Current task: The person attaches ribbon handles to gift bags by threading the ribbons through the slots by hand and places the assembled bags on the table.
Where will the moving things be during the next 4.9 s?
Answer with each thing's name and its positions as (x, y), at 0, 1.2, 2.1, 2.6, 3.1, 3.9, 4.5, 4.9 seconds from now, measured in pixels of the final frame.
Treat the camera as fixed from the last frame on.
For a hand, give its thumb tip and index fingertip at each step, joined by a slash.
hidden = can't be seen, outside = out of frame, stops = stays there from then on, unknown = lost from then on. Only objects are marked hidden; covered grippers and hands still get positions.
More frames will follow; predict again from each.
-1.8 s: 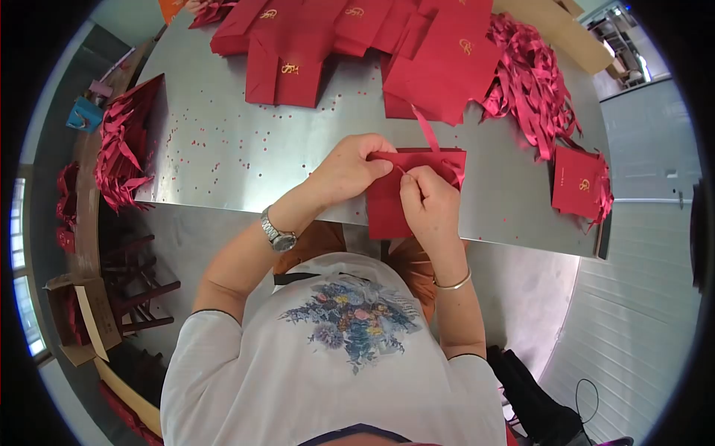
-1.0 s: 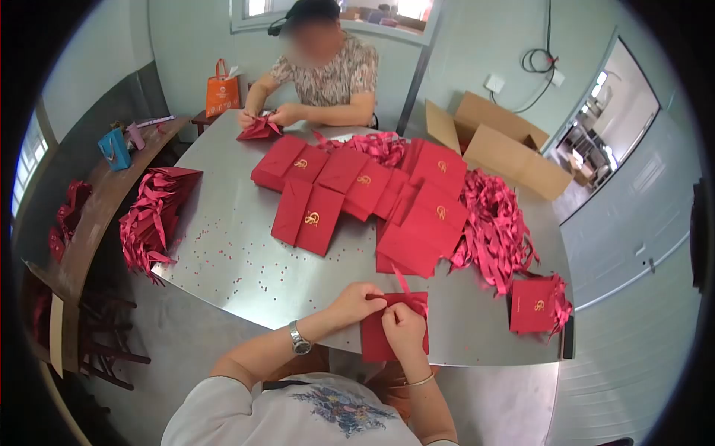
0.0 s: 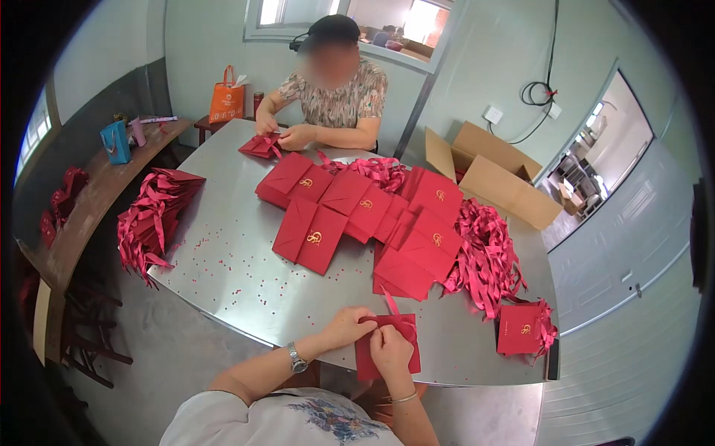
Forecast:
pink satin ribbon handle: (402, 322) (401, 323) (401, 324) (401, 323) (395, 310) (406, 321) stops

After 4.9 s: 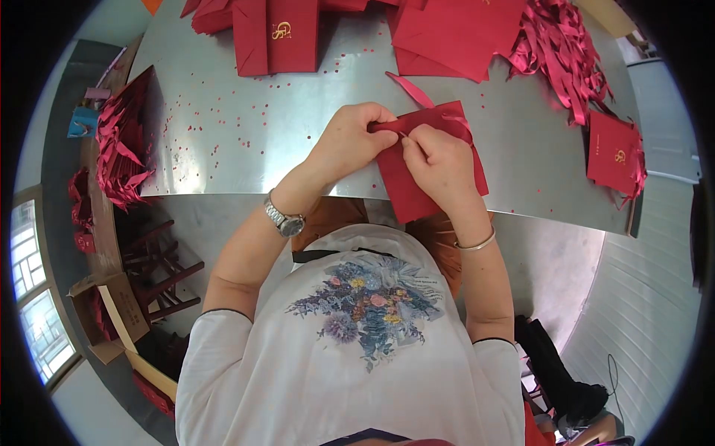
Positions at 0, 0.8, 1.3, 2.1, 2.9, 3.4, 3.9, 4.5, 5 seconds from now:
red paper gift bag with gold logo: (411, 169) (407, 172) (439, 180) (456, 216) (486, 145) (451, 170) (446, 182) (443, 185) (440, 185)
pink satin ribbon handle: (455, 119) (452, 123) (510, 145) (560, 192) (522, 159) (512, 149) (513, 146) (513, 153) (513, 155)
left hand: (390, 136)/(394, 129) (391, 135)/(397, 130) (425, 133)/(435, 127) (441, 169)/(453, 155) (437, 149)/(451, 136) (424, 148)/(429, 135) (439, 162)/(444, 156) (431, 161)/(440, 151) (430, 162)/(437, 153)
right hand: (405, 140)/(420, 149) (406, 141)/(417, 148) (448, 156)/(454, 165) (469, 194)/(479, 204) (455, 156)/(461, 176) (441, 162)/(448, 171) (452, 176)/(455, 189) (453, 175)/(453, 187) (449, 179)/(449, 191)

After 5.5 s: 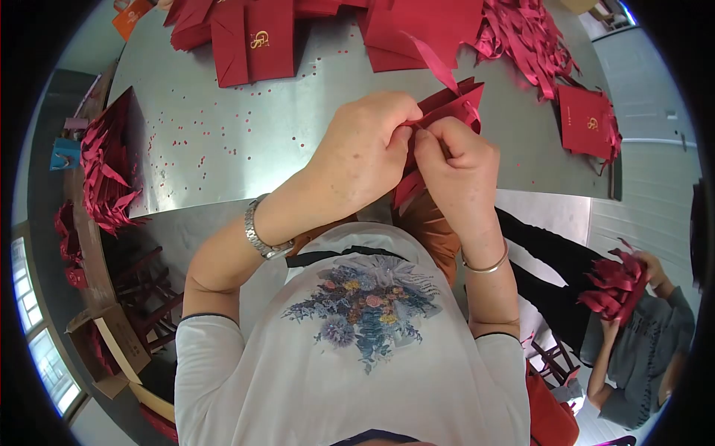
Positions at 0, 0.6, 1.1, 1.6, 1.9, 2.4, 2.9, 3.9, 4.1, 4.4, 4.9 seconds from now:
red paper gift bag with gold logo: (436, 116) (433, 113) (451, 125) (420, 98) (401, 141) (409, 166) (418, 169) (392, 170) (394, 167) (398, 164) (407, 162)
pink satin ribbon handle: (471, 114) (446, 103) (459, 113) (450, 99) (401, 134) (393, 140) (401, 137) (389, 134) (389, 129) (391, 129) (393, 115)
left hand: (403, 126)/(413, 116) (373, 126)/(383, 122) (384, 130)/(393, 128) (358, 99)/(362, 102) (360, 111)/(376, 110) (305, 71)/(311, 41) (395, 124)/(390, 116) (346, 113)/(347, 112) (350, 97)/(352, 100) (344, 95)/(357, 79) (384, 123)/(378, 121)
right hand: (421, 132)/(428, 143) (394, 132)/(399, 134) (400, 144)/(414, 147) (423, 168)/(423, 150) (416, 112)/(404, 93) (446, 107)/(438, 93) (397, 89)/(404, 88) (397, 156)/(409, 137) (396, 157)/(406, 142) (400, 156)/(409, 143) (485, 64)/(477, 55)

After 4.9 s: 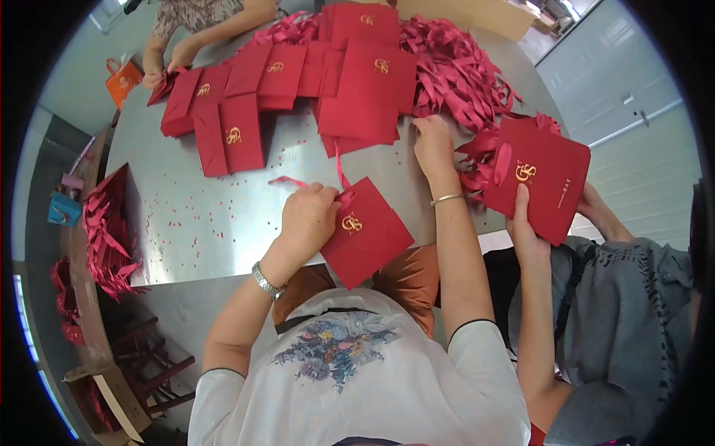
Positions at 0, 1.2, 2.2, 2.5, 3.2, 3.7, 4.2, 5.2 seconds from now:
red paper gift bag with gold logo: (361, 233) (330, 193) (338, 220) (339, 229) (334, 244) (327, 251) (332, 249) (334, 232)
pink satin ribbon handle: (344, 195) (271, 197) (335, 157) (334, 163) (325, 173) (320, 176) (331, 177) (337, 162)
pink satin ribbon handle: (422, 114) (400, 190) (367, 182) (362, 190) (351, 201) (342, 215) (322, 197) (363, 206)
left hand: (338, 203)/(333, 202) (233, 195)/(233, 185) (332, 193)/(343, 181) (331, 202)/(340, 193) (324, 200)/(339, 196) (314, 209)/(319, 205) (269, 176)/(271, 170) (295, 216)/(294, 207)
right hand: (423, 128)/(415, 122) (351, 201)/(348, 190) (353, 191)/(358, 187) (351, 196)/(354, 194) (337, 207)/(343, 193) (336, 223)/(340, 204) (336, 214)/(342, 199) (428, 222)/(427, 215)

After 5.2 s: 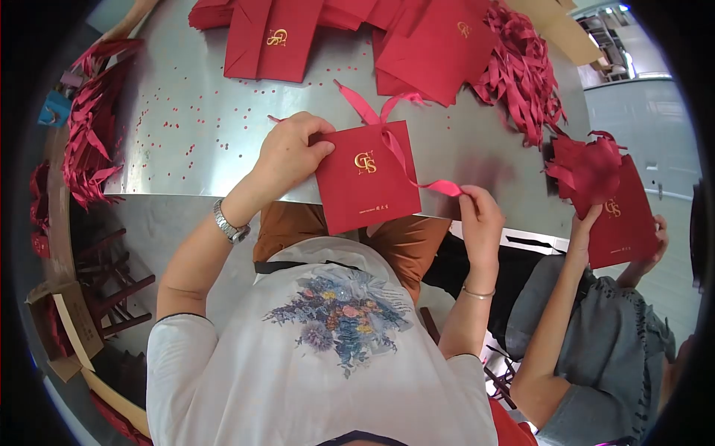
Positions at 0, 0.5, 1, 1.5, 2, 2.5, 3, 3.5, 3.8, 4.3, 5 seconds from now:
red paper gift bag with gold logo: (366, 176) (366, 176) (361, 173) (353, 185) (355, 191) (367, 188) (395, 189) (402, 199) (425, 187) (411, 191) (398, 192)
pink satin ribbon handle: (395, 103) (390, 103) (388, 101) (385, 103) (388, 105) (410, 109) (450, 120) (459, 126) (452, 119) (449, 120) (443, 119)
pink satin ribbon handle: (400, 158) (420, 166) (388, 150) (385, 143) (394, 149) (411, 148) (443, 157) (448, 159) (445, 152) (442, 151) (439, 153)
left hand: (327, 145)/(327, 135) (326, 144)/(327, 135) (325, 145)/(326, 135) (331, 153)/(330, 145) (338, 163)/(341, 154) (355, 155)/(355, 147) (390, 152)/(392, 145) (396, 154)/(401, 147) (390, 156)/(395, 149) (388, 154)/(393, 146) (383, 157)/(384, 148)
right hand: (463, 198)/(464, 191) (474, 224)/(479, 213) (354, 209)/(353, 206) (352, 165)/(354, 156) (356, 168)/(357, 165) (370, 161)/(372, 157) (407, 159)/(409, 158) (408, 160)/(413, 167) (403, 160)/(410, 166) (401, 160)/(403, 163) (403, 159)/(404, 162)

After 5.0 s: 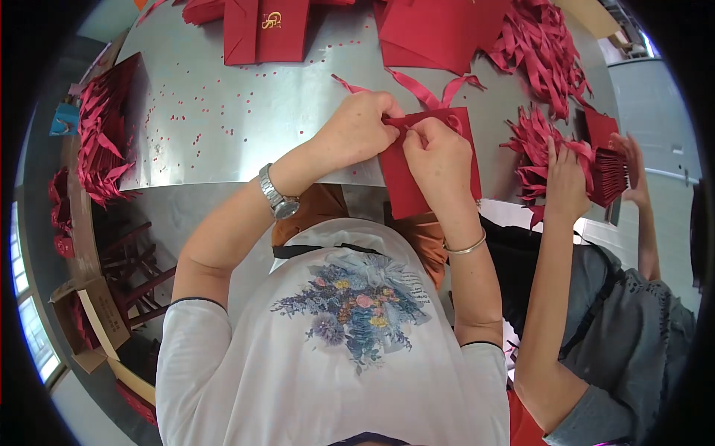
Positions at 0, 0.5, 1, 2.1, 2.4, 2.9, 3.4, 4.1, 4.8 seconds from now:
red paper gift bag with gold logo: (411, 167) (417, 155) (412, 166) (421, 135) (422, 134) (426, 133) (430, 136) stops
pink satin ribbon handle: (455, 86) (447, 74) (451, 84) (432, 68) (434, 68) (440, 65) (439, 69) (441, 68) (458, 71)
pink satin ribbon handle: (454, 123) (454, 105) (454, 124) (401, 105) (403, 105) (405, 102) (355, 74) (404, 108) (411, 103)
left hand: (392, 129)/(394, 120) (401, 124)/(407, 114) (394, 125)/(402, 127) (323, 58)/(338, 37) (361, 92)/(370, 90) (362, 70)/(366, 37) (433, 135)/(438, 88) outside (361, 125)/(373, 97)
right hand: (414, 131)/(416, 134) (414, 124)/(420, 120) (400, 135)/(415, 127) (411, 173)/(462, 134) (411, 172)/(458, 135) (411, 172)/(458, 134) (410, 174)/(450, 141) stops

